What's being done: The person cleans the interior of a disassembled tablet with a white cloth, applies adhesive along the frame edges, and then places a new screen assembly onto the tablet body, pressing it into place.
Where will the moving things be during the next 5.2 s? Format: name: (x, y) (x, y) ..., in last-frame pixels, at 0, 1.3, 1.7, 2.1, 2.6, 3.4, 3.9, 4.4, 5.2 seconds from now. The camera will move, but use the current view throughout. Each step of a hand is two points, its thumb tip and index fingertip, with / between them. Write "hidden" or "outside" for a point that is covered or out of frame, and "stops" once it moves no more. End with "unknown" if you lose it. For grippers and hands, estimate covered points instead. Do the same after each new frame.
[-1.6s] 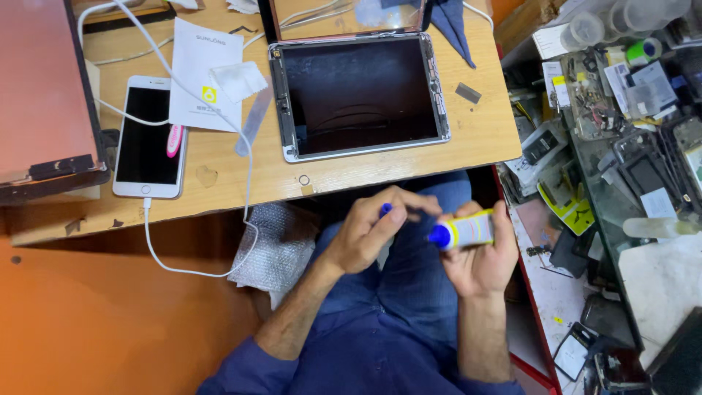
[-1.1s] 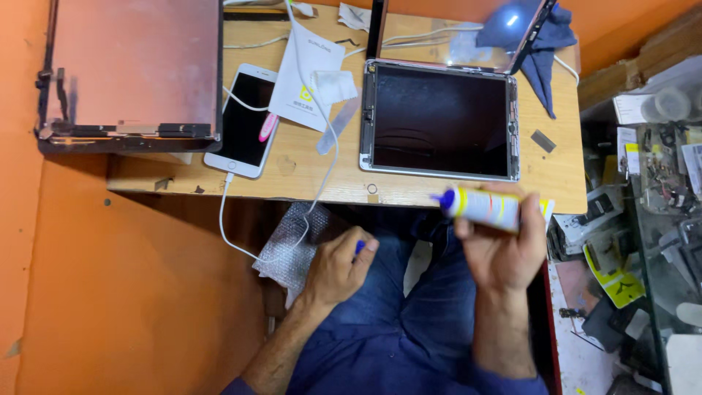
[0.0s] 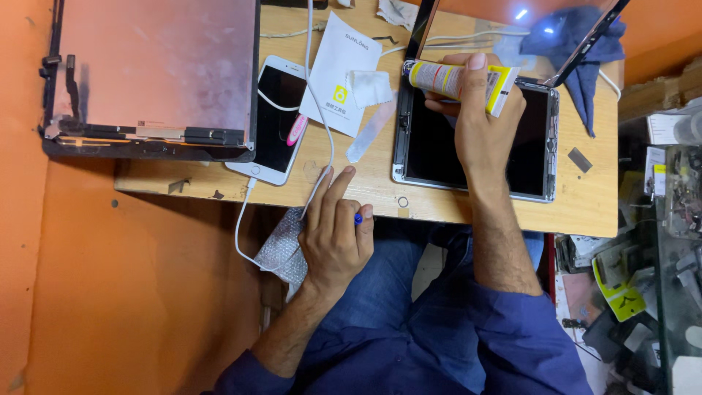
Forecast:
yellow and white glue tube: (458, 83) (463, 124) (463, 132) (464, 142) (463, 156) (462, 186) (468, 196) (463, 202) (478, 214)
right hand: (480, 54)/(447, 62) (482, 102)/(447, 102) (483, 111)/(447, 111) (485, 120)/(449, 123) (485, 135)/(449, 134) (481, 167)/(446, 162) (489, 179)/(453, 172) (484, 188)/(450, 180) (500, 197)/(464, 190)

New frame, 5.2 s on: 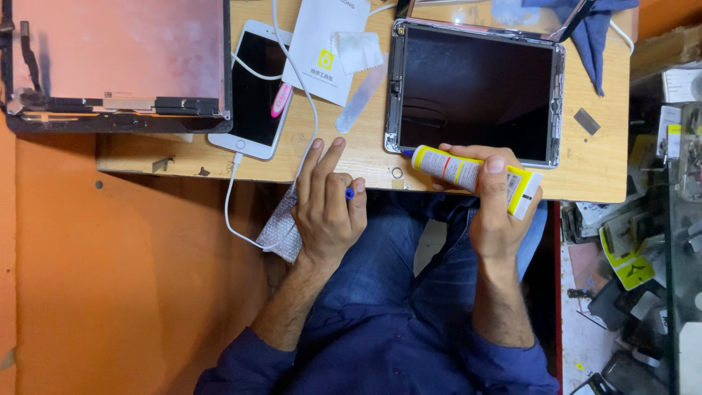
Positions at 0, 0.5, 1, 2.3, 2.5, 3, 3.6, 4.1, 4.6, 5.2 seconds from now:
yellow and white glue tube: (474, 177) (493, 180) (523, 190) (586, 209) (593, 210) (620, 219) (639, 231) (535, 276) (571, 279) (571, 279)
small blue glue cap: (349, 192) (349, 194) (349, 193) (345, 195) (343, 194) (341, 195) (342, 195) (414, 227) (514, 263) (512, 261)
left hand: (362, 177)/(347, 188) (360, 176)/(346, 187) (361, 176)/(348, 183) (359, 176)/(344, 184) (358, 175)/(343, 183) (357, 177)/(342, 184) (360, 178)/(343, 186) (424, 220)/(415, 215) (530, 279)/(525, 256) (528, 275)/(522, 252)
right hand: (498, 156)/(460, 153) (518, 163)/(478, 159) (551, 176)/(508, 166) (623, 200)/(577, 183) (631, 202)/(585, 183) (666, 213)/(615, 195) (688, 243)/(642, 209) (549, 287)/(531, 254) (592, 293)/(556, 258) (591, 292)/(554, 263)

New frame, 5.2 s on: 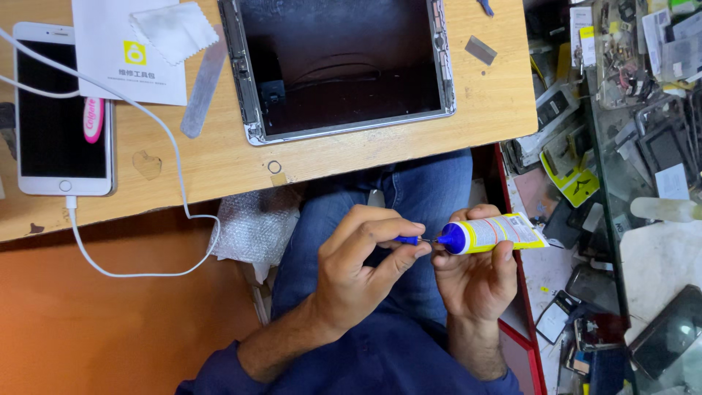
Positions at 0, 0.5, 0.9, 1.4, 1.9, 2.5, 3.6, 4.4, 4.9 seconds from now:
yellow and white glue tube: (493, 234) (493, 234) (494, 234) (491, 234) (508, 236) (511, 244) (612, 2) outside hidden
small blue glue cap: (407, 239) (409, 238) (412, 241) (412, 240) (415, 242) (419, 245) (537, 98) hidden hidden
left hand: (428, 250)/(414, 227) (429, 248)/(416, 227) (430, 248)/(418, 229) (429, 245)/(416, 226) (417, 240)/(422, 218) (428, 265)/(422, 239) outside outside outside
right hand: (512, 244)/(475, 219) (513, 244)/(476, 217) (515, 244)/(477, 218) (513, 244)/(474, 218) (511, 251)/(487, 218) (494, 263)/(493, 224) (568, 20)/(585, 43) outside outside

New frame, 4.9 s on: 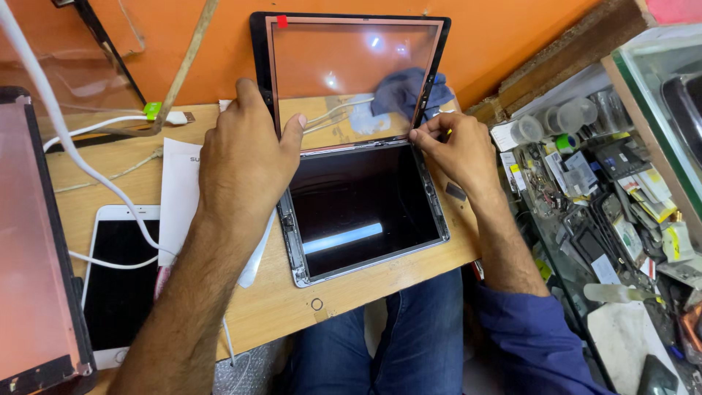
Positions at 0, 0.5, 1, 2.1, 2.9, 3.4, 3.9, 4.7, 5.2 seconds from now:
black-framed touchscreen glass: (351, 79) (352, 80) (349, 79) (343, 78) (336, 77) (272, 87) (28, 62) hidden hidden
clear protective film: (404, 132) (403, 134) (399, 132) (363, 101) (352, 85) hidden hidden hidden hidden
silver-backed LCD panel: (31, 247) (31, 247) (31, 247) (31, 247) (31, 247) (31, 247) outside hidden outside
left hand: (300, 122)/(255, 104) (300, 123)/(255, 103) (297, 124)/(253, 104) (289, 124)/(243, 86) (290, 123)/(251, 93) (256, 98)/(199, 57) (147, 111)/(90, 88) outside outside
right hand: (412, 135)/(425, 137) (412, 137)/(422, 139) (410, 135)/(417, 138) (387, 67)/(392, 75) (397, 54)/(408, 64) (256, 290)/(250, 270) outside unknown

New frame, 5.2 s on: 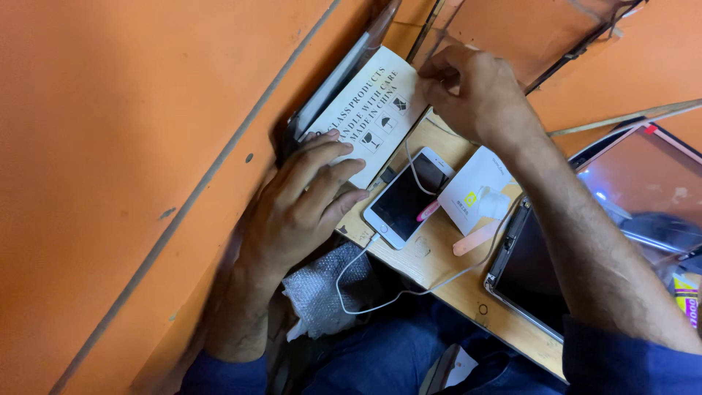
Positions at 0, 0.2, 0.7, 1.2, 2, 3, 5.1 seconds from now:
white printed cardboard box: (364, 115) (372, 117) (387, 119) (397, 110) (389, 109) (394, 120) hidden
left hand: (366, 194)/(357, 164) (367, 197)/(355, 162) (344, 147)/(354, 142) (349, 170)/(351, 136) (338, 169)/(342, 130) (339, 173)/(338, 132) (469, 318)/(481, 314)
right hand: (427, 83)/(427, 74) (434, 65)/(432, 67) (441, 109)/(441, 105) (382, 150)/(384, 133) (366, 156)/(367, 143) (356, 180)/(373, 155) outside

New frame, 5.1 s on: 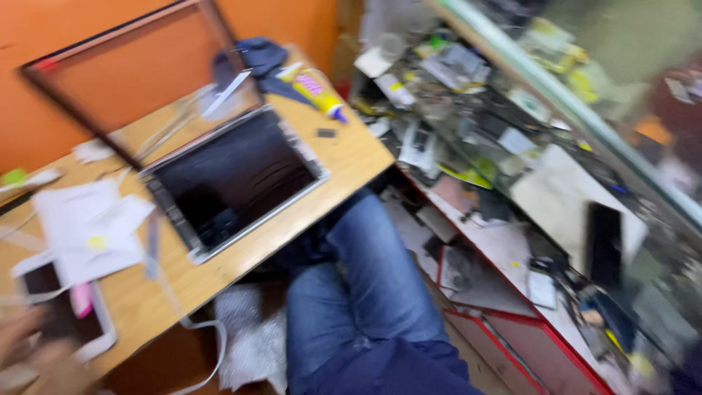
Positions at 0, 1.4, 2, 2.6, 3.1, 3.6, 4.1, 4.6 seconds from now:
black-framed touchscreen glass: (148, 79) (145, 41) (172, 42) (163, 49) (162, 51) (172, 50) stops
clear protective film: hidden (182, 95) (181, 93) (185, 91) (187, 77) (192, 49) (205, 36) (217, 25)
left hand: (95, 303)/(82, 296) (39, 63)/(35, 52) (74, 87)/(68, 81) (67, 82)/(64, 74) (67, 90)/(63, 83) (59, 82)/(56, 71) (61, 76)/(58, 59) (65, 88)/(58, 68)
right hand: (637, 126)/(654, 113) (211, 95)/(200, 85) (215, 78)/(216, 79) (222, 70)/(223, 73) (225, 53)/(225, 56) (235, 30)/(236, 32) (252, 6)/(253, 3) outside

